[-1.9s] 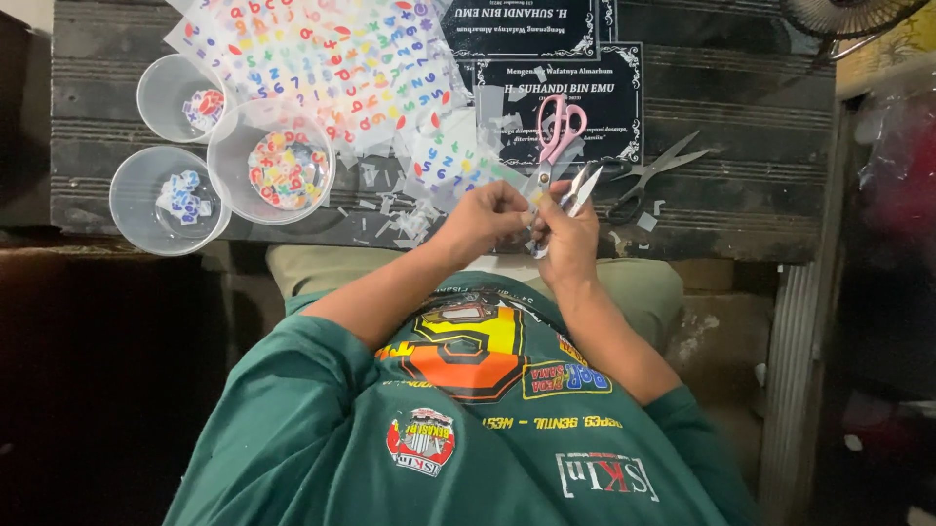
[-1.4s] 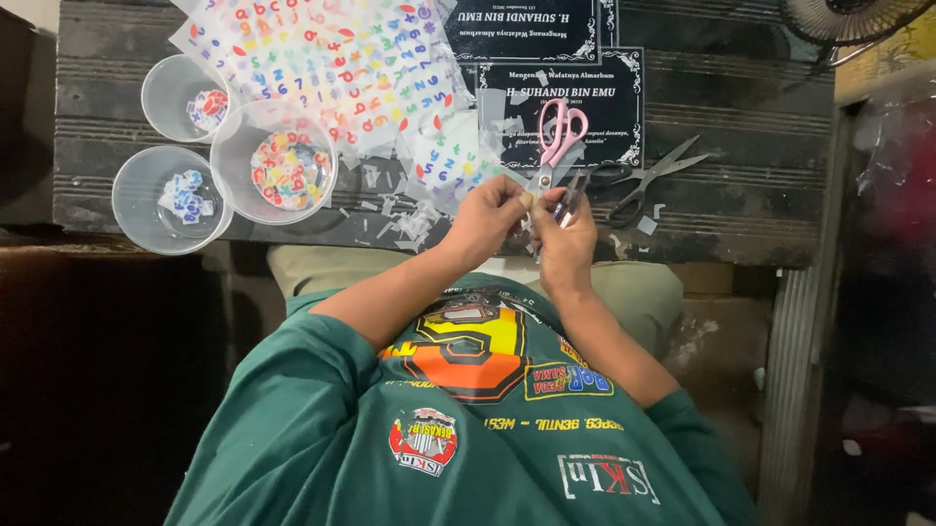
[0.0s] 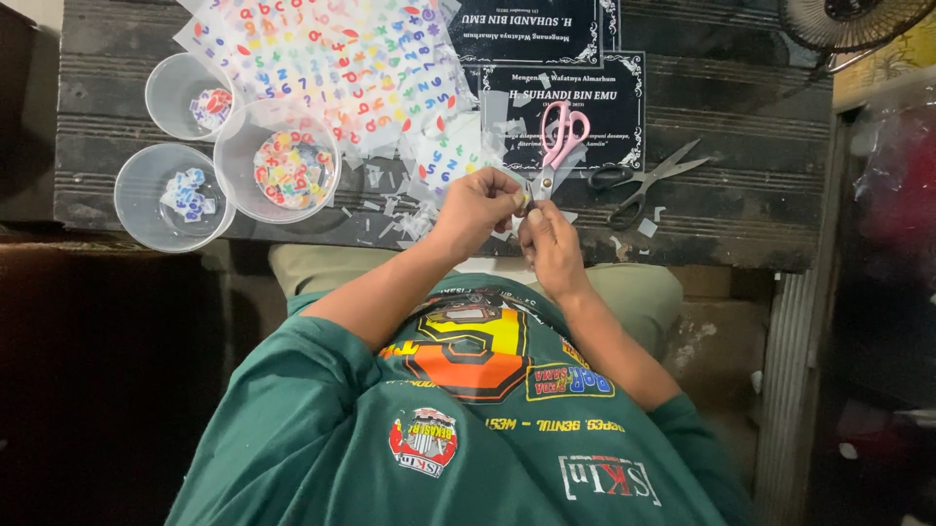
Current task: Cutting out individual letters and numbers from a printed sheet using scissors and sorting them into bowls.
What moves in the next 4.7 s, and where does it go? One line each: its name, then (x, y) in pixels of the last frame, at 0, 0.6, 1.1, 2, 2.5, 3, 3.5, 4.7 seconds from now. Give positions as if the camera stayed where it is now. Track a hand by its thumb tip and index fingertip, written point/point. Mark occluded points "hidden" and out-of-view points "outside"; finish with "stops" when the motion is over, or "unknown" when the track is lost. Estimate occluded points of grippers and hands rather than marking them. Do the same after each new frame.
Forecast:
small metal thread snips: (531, 222) (533, 224) (532, 222) (531, 221) (531, 220) (532, 220) (531, 221) (578, 212)
left hand: (521, 197)/(518, 197) (524, 198)/(524, 195) (515, 199)/(518, 190) (511, 199)/(515, 193) (512, 199)/(516, 193) (512, 201)/(516, 196) (510, 197)/(516, 193) (379, 174)/(379, 163)
right hand: (538, 208)/(517, 227) (543, 209)/(521, 223) (536, 212)/(516, 222) (536, 212)/(513, 222) (534, 212)/(514, 221) (535, 213)/(515, 224) (533, 213)/(513, 226) (582, 208)/(568, 207)

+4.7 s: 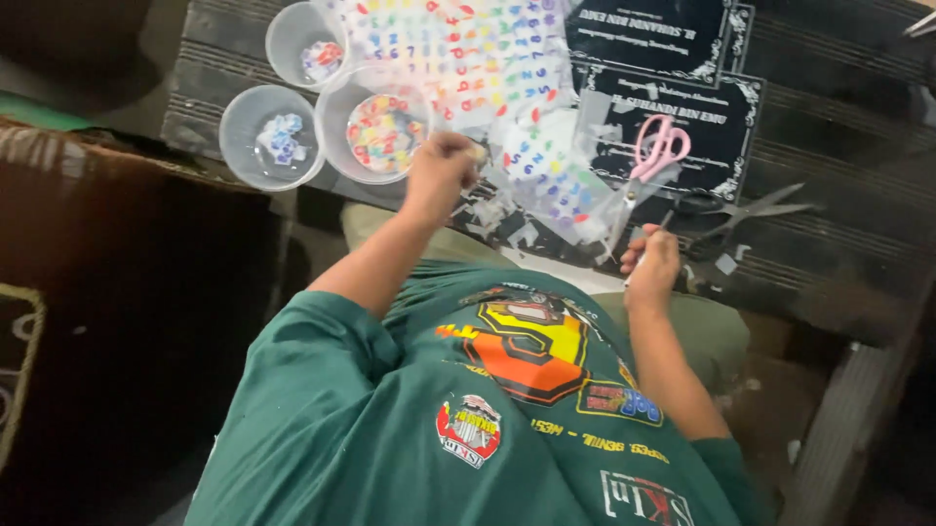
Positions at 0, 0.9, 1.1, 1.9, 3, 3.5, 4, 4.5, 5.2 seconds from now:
small metal thread snips: (654, 238) (638, 240) (623, 244) (612, 244) (614, 244) (621, 244) (626, 245) (581, 203) (582, 207)
small sheet of colorful letters and numbers: (550, 177) (550, 177) (550, 177) (550, 177) (551, 177) (549, 157) (521, 133) (517, 143) (517, 143)
left hand: (467, 161)/(469, 150) (528, 232)/(547, 197) (527, 236)/(542, 199) (511, 204)/(485, 170) (504, 199)/(496, 179) (506, 163)/(501, 152) (464, 140)/(457, 121) (474, 192)/(464, 156) (534, 224)/(534, 203)
right hand: (659, 235)/(643, 231) (624, 236)/(620, 234) (616, 232)/(611, 233) (611, 237)/(613, 227) (609, 238)/(614, 229) (617, 238)/(619, 229) (626, 235)/(622, 231) (577, 212)/(589, 202) (581, 212)/(588, 208)

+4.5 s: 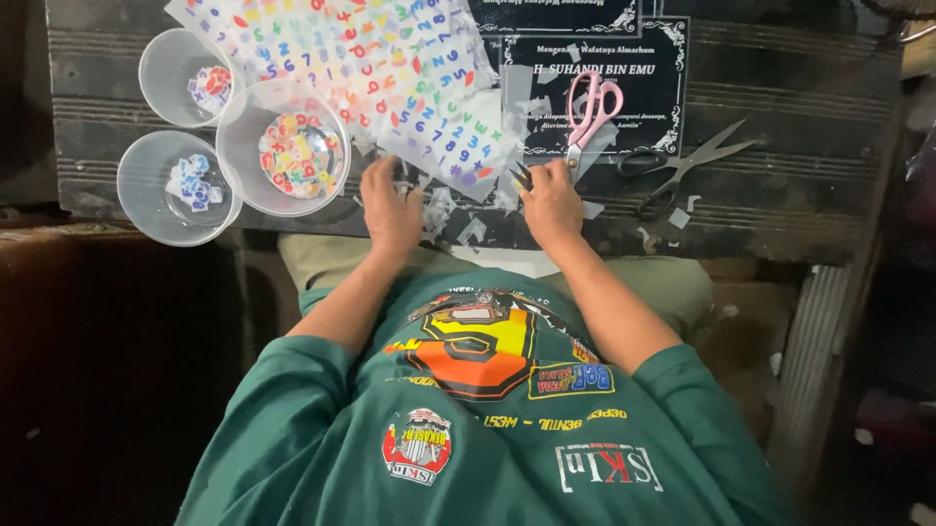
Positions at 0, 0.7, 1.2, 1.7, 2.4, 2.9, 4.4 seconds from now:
small metal thread snips: (526, 181) (530, 183) (517, 178) (526, 199) (549, 197) (543, 227) (545, 218)
small yellow letter cutout: (518, 181) (521, 182) (516, 189) (510, 197) (512, 194) (507, 165) (534, 197)
left hand: (413, 193)/(392, 158) (483, 212)/(479, 190) (491, 221)/(487, 193) (507, 198)/(504, 197) (505, 197)/(504, 204) (500, 166)/(503, 170) (527, 197)/(528, 194)
right hand: (525, 191)/(534, 179) (529, 189)/(536, 184) (520, 193)/(529, 183) (514, 196)/(521, 197) (540, 194)/(525, 203) (548, 202)/(527, 194) (553, 215)/(529, 222)

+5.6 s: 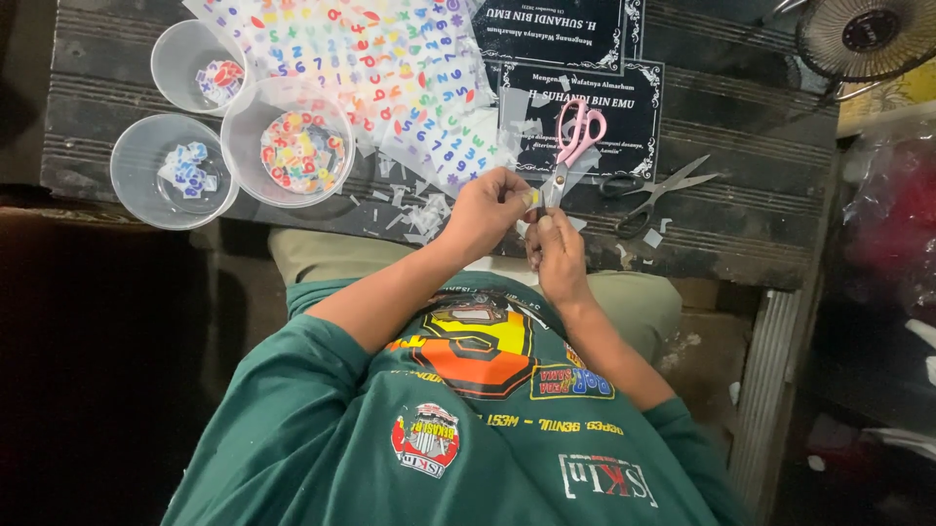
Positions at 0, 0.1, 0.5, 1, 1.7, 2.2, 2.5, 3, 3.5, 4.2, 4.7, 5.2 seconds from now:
small metal thread snips: (540, 219) (540, 219) (540, 220) (540, 220) (540, 219) (542, 219) (542, 219) (544, 220) (543, 220) (545, 221) (539, 227) (550, 236)
right hand: (546, 216)/(523, 223) (547, 217)/(524, 224) (547, 217)/(524, 225) (546, 216)/(522, 228) (546, 214)/(522, 229) (548, 214)/(524, 232) (548, 216)/(525, 231) (548, 214)/(527, 233) (548, 213)/(525, 231) (547, 213)/(528, 236) (542, 209)/(525, 230) (565, 207)/(539, 207)

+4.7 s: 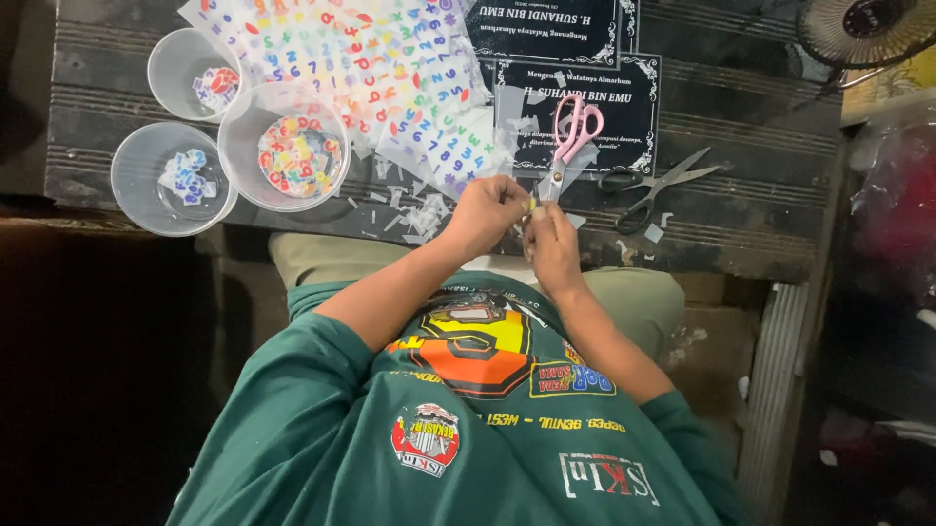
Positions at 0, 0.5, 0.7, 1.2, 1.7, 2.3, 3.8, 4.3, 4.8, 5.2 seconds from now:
small metal thread snips: (537, 224) (548, 232) (552, 216) (564, 203) (532, 228) (536, 220) stops
small yellow letter cutout: (532, 206) (515, 190) (517, 191) (526, 208) (518, 184) (529, 191) (534, 194) stops
left hand: (522, 205)/(525, 202) (511, 196)/(514, 182) (516, 194)/(513, 188) (522, 208)/(520, 197) (516, 189)/(513, 184) (521, 193)/(520, 191) stops
right hand: (539, 205)/(523, 227) (562, 203)/(536, 203) (535, 210)/(533, 204) (542, 202)/(546, 193) (539, 214)/(512, 229) (540, 207)/(519, 224) stops

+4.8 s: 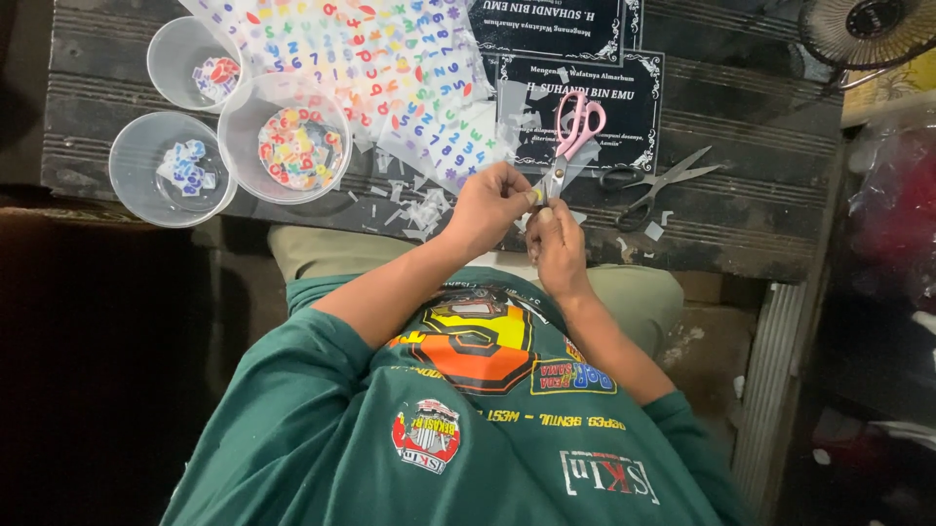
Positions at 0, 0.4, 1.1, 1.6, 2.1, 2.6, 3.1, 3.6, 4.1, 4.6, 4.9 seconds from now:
left hand: (526, 195)/(525, 193) (526, 196)/(525, 194) (528, 200)/(526, 199) (527, 204)/(525, 201) (524, 205)/(524, 201) (521, 200)/(525, 189) (522, 206)/(528, 198) (526, 163)/(525, 170) (536, 194)/(531, 201) (529, 190)/(526, 199) (530, 189)/(524, 197)

